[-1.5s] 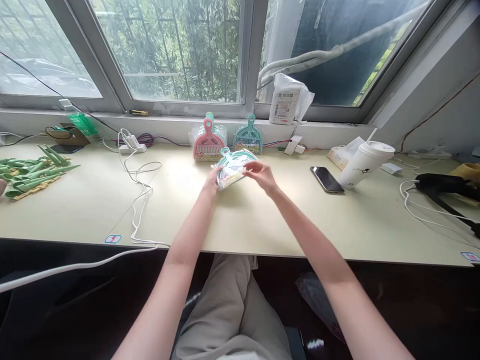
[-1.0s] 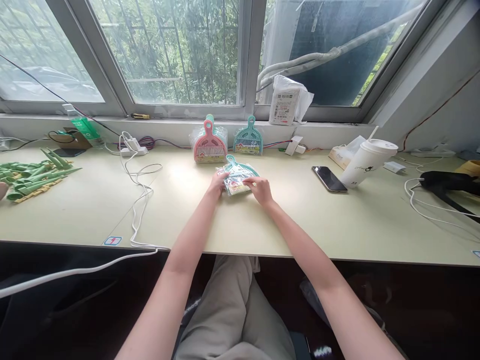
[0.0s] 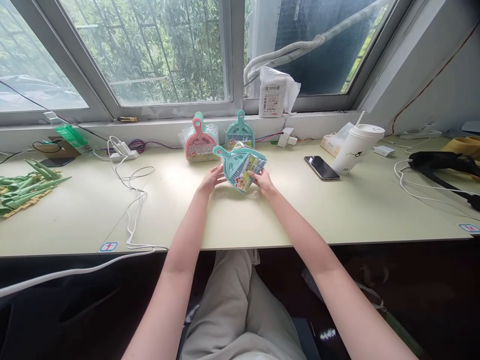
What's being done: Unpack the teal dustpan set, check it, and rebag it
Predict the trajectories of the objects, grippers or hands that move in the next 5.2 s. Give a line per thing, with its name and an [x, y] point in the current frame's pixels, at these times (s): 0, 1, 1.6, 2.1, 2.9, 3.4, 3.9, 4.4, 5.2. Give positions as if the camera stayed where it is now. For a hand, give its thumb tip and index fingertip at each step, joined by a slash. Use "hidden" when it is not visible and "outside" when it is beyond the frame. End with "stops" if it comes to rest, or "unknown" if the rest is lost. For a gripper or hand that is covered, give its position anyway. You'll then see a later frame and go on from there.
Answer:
teal dustpan: [241, 166] [238, 172] [232, 179] [244, 170] [241, 167] [238, 174] [244, 178] stops
small teal brush: [237, 164] [234, 171] [229, 179] [241, 169] [238, 165] [236, 171] [242, 175] [244, 175] [246, 173]
clear plastic bag: [239, 167] [230, 171] [225, 176] [189, 169] [187, 174] stops
colorful label card: [249, 173] [247, 175] [243, 179] [253, 174] [254, 169] [285, 164] [298, 173] stops
left hand: [225, 165]/[227, 165] [209, 165]/[207, 165] [218, 170]/[216, 173] [180, 175]/[174, 171] [232, 168]/[231, 169] [226, 166]/[228, 171] [237, 168]/[238, 174] [238, 166]/[242, 172] [240, 174]/[242, 174]
right hand: [247, 171]/[253, 166] [245, 171]/[251, 166] [241, 178]/[242, 171] [253, 171]/[256, 166] [254, 166]/[252, 170] [284, 164]/[277, 162] [257, 165]/[252, 168] [251, 169]/[249, 172] [259, 168]/[252, 172]

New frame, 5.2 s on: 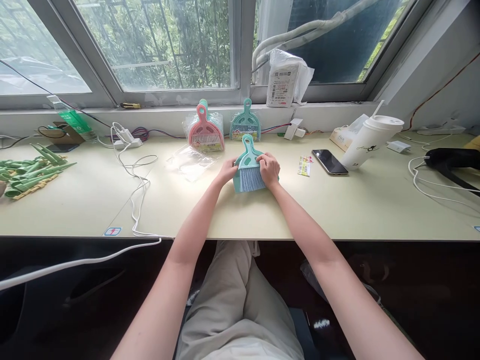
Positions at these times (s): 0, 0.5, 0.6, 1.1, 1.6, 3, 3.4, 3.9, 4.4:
teal dustpan: [247, 170] [246, 165] [245, 165] [232, 169] [233, 175] [233, 176] [233, 174] [241, 174] [261, 179]
small teal brush: [250, 165] [253, 160] [252, 160] [267, 173] [269, 174] [270, 176] [271, 178] [263, 172] [258, 174]
left hand: [244, 166]/[246, 166] [242, 161]/[245, 150] [239, 159]/[242, 149] [219, 164]/[221, 164] [220, 165]/[222, 165] [219, 165]/[220, 159] [216, 164]/[217, 163] [228, 170]/[223, 176] [244, 173]/[243, 172]
right hand: [264, 160]/[256, 163] [252, 158]/[256, 159] [254, 157]/[256, 159] [268, 163]/[270, 167] [274, 164]/[273, 166] [263, 167]/[270, 162] [269, 172]/[275, 158] [261, 165]/[266, 155] [257, 172]/[259, 164]

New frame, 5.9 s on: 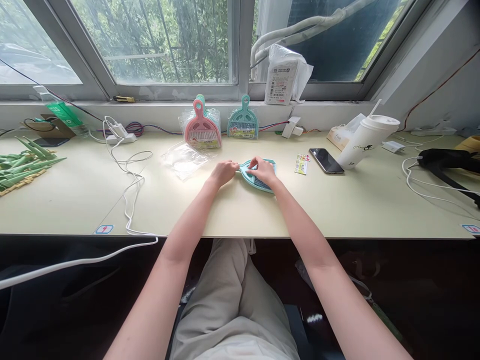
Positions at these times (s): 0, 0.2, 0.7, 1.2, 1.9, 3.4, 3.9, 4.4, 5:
teal dustpan: [256, 177] [256, 176] [256, 177] [256, 169] [230, 159] [240, 160] [233, 155] [240, 155] [241, 156]
small teal brush: [253, 173] [253, 172] [253, 173] [254, 164] [228, 156] [236, 157] [230, 152] [237, 152] [237, 152]
colorful label card: [301, 164] [301, 164] [301, 164] [301, 164] hidden [251, 156] [243, 157] [247, 161] [248, 161]
left hand: [232, 170]/[236, 172] [231, 170]/[235, 172] [231, 169]/[236, 171] [250, 163]/[251, 159] [221, 158]/[220, 155] [237, 159]/[234, 158] [233, 161]/[229, 154] [237, 163]/[233, 149] [236, 163]/[234, 151]
right hand: [248, 171]/[251, 167] [248, 171]/[250, 168] [248, 172]/[249, 168] [253, 160]/[255, 161] unknown

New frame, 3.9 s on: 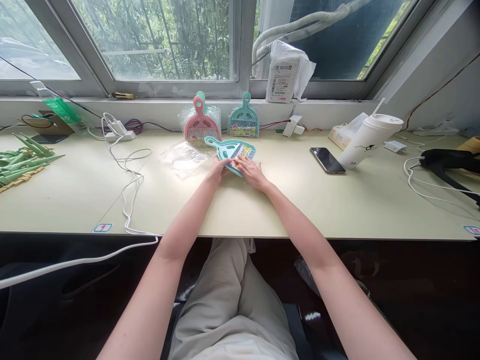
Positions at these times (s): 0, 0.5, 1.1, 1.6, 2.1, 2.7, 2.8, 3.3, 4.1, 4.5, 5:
teal dustpan: [233, 154] [240, 154] [241, 155] [241, 156] [241, 155] [242, 156] [242, 156] [242, 156] [244, 156] [242, 158] [241, 163]
small teal brush: [229, 151] [237, 151] [237, 151] [237, 152] [237, 151] [238, 152] [238, 152] [238, 152] [240, 153] [239, 156] [237, 160]
clear plastic bag: [185, 158] [185, 158] [185, 158] [185, 158] [185, 158] [185, 158] [185, 158] [185, 158] [185, 158] [196, 157] [201, 151]
colorful label card: [243, 156] [247, 160] [248, 160] [248, 161] [248, 160] [248, 161] [248, 161] [249, 161] [250, 160] [249, 161] [247, 166]
left hand: [233, 159]/[229, 153] [237, 162]/[233, 148] [236, 162]/[234, 150] [236, 164]/[235, 150] [237, 165]/[236, 151] [240, 164]/[240, 148] [240, 164]/[240, 148] [238, 165]/[237, 150] [210, 154]/[207, 146] [214, 162]/[213, 163] [206, 161]/[213, 158]
right hand: [238, 165]/[232, 159] [251, 157]/[250, 155] [251, 160]/[251, 157] [251, 161]/[251, 158] [250, 161]/[252, 157] [250, 161]/[252, 157] [251, 161]/[252, 157] [251, 161]/[252, 156] [252, 160]/[254, 156] [251, 162]/[253, 157] [250, 165]/[252, 160]

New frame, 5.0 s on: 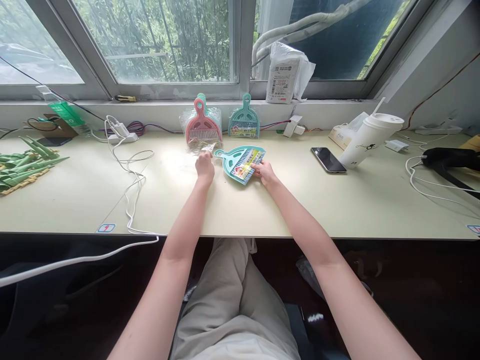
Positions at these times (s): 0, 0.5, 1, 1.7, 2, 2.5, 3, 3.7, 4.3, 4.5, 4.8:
teal dustpan: [241, 163] [247, 160] [247, 161] [244, 160] [250, 153] [244, 150] [249, 145] [250, 143] [250, 141] stops
small teal brush: [238, 161] [244, 158] [244, 159] [241, 158] [247, 151] [241, 147] [246, 143] [247, 141] [248, 138] stops
clear plastic bag: [203, 152] [206, 149] [209, 147] [217, 145] [225, 141] [229, 134] [237, 135] [243, 133] [249, 134] stops
colorful label card: [247, 166] [254, 162] [254, 163] [249, 163] [255, 157] [251, 156] [254, 154] [256, 153] stops
left hand: [207, 162]/[214, 158] [211, 160]/[221, 156] [216, 159]/[227, 153] [230, 158]/[233, 151] [217, 148]/[206, 139] [228, 148]/[229, 142] [240, 153]/[244, 150] [248, 163]/[250, 156] [245, 154]/[248, 147] [249, 157]/[252, 150] [247, 159]/[248, 151]
right hand: [251, 165]/[252, 161] [256, 163]/[258, 160] [256, 163]/[258, 159] [252, 163]/[253, 158] [257, 158]/[259, 155] [253, 156]/[255, 153] [256, 153]/[259, 151] [257, 150]/[262, 149] stops

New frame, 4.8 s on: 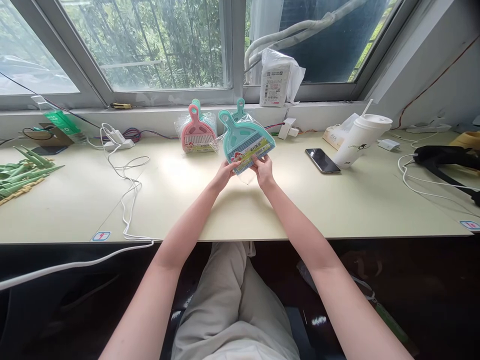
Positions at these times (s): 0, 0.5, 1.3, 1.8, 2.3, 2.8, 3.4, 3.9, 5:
teal dustpan: [247, 143] [245, 144] [245, 145] [242, 147] [226, 145] [229, 152] [234, 155] [235, 155] [245, 150]
small teal brush: [245, 141] [242, 142] [242, 143] [241, 145] [225, 143] [228, 150] [233, 153] [234, 153] [245, 148]
clear plastic bag: [243, 141] [242, 143] [242, 144] [241, 147] [226, 146] [228, 153] [233, 156] [234, 157] [245, 152]
colorful label card: [251, 153] [248, 155] [249, 157] [245, 157] [231, 155] [232, 160] [237, 164] [238, 166] [246, 160]
left hand: [242, 162]/[243, 155] [240, 163]/[240, 157] [241, 164]/[241, 158] [236, 164]/[237, 157] [220, 159]/[220, 155] [221, 163]/[224, 161] [226, 169]/[229, 166] [227, 171]/[230, 167] [235, 164]/[231, 166]
right hand: [252, 154]/[256, 151] [252, 156]/[254, 153] [256, 155]/[254, 155] [258, 155]/[254, 156] [264, 160]/[260, 144] [255, 159]/[249, 153] [257, 156]/[255, 160] [255, 160]/[258, 152] [264, 159]/[265, 154]

